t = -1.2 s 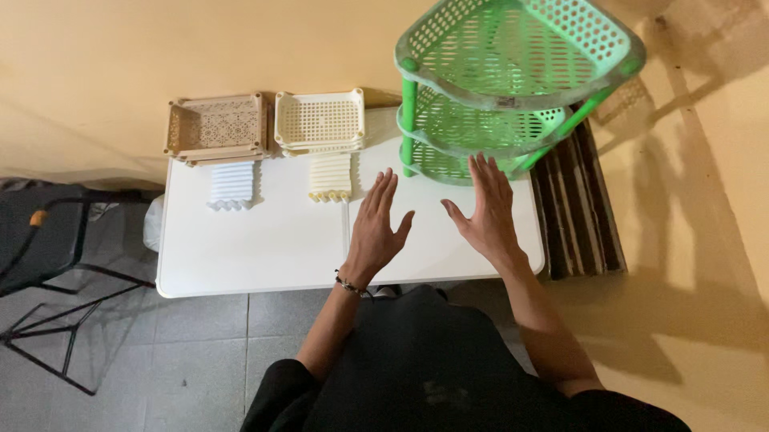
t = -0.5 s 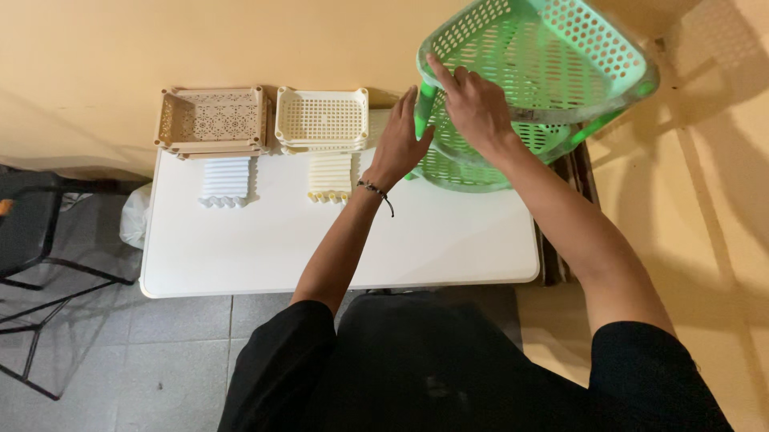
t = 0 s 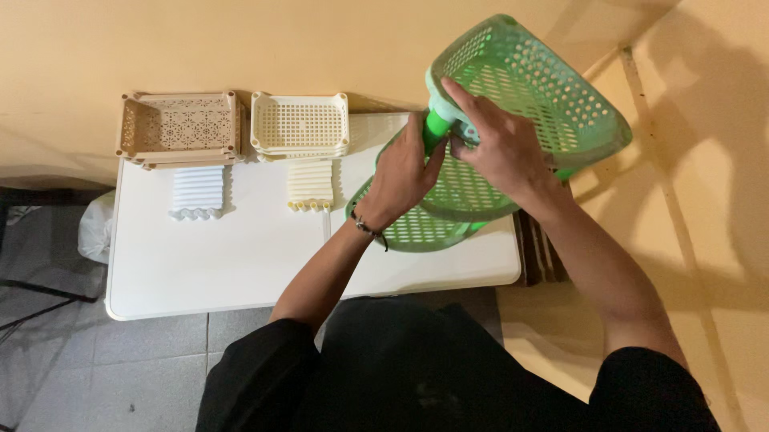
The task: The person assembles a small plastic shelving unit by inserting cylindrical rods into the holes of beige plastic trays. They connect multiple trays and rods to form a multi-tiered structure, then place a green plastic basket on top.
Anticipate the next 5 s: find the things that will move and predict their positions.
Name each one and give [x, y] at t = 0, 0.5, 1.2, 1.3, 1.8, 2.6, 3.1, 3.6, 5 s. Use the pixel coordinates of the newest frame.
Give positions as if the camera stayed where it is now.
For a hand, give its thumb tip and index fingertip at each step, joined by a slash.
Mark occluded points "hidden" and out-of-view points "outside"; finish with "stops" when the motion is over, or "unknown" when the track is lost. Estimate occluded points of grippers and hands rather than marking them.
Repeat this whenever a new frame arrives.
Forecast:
green three-tier plastic corner rack: [487, 144] [447, 216] [446, 222] [446, 222] [441, 218] [438, 215] [443, 213] [449, 205] [469, 180]
left hand: [443, 146]/[427, 118] [472, 223]/[454, 157] [469, 228]/[466, 168] [477, 217]/[445, 174] [484, 222]/[456, 197] [486, 219]/[447, 197] [485, 214]/[448, 189] [469, 198]/[443, 172] [427, 83]/[414, 105]
right hand: [456, 143]/[450, 81] [465, 215]/[496, 160] [460, 224]/[493, 165] [459, 223]/[491, 166] [459, 227]/[482, 173] [457, 222]/[486, 163] [464, 207]/[498, 150] [524, 227]/[598, 210] [496, 252]/[504, 229]

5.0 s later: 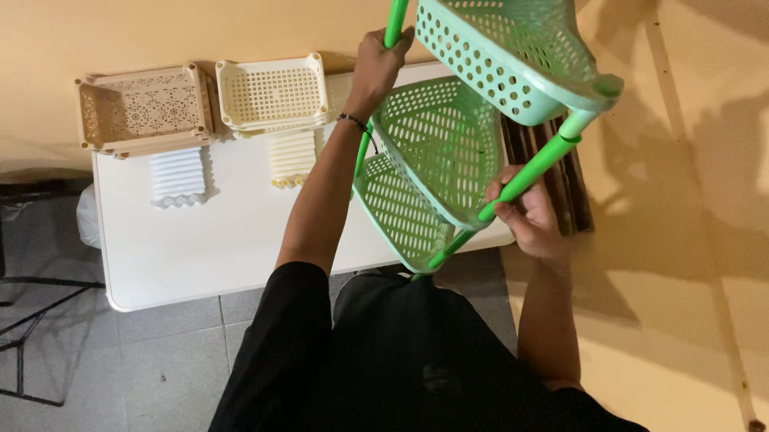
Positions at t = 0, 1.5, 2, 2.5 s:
green three-tier plastic corner rack: [463, 132] [468, 163] [473, 161] [480, 164]
left hand: [410, 29]/[399, 57] [487, 131]/[493, 183] [487, 132]/[479, 191] [514, 169]/[490, 194]
right hand: [495, 206]/[502, 180] [516, 138]/[511, 113] [516, 137]/[514, 114] [542, 121]/[539, 100]

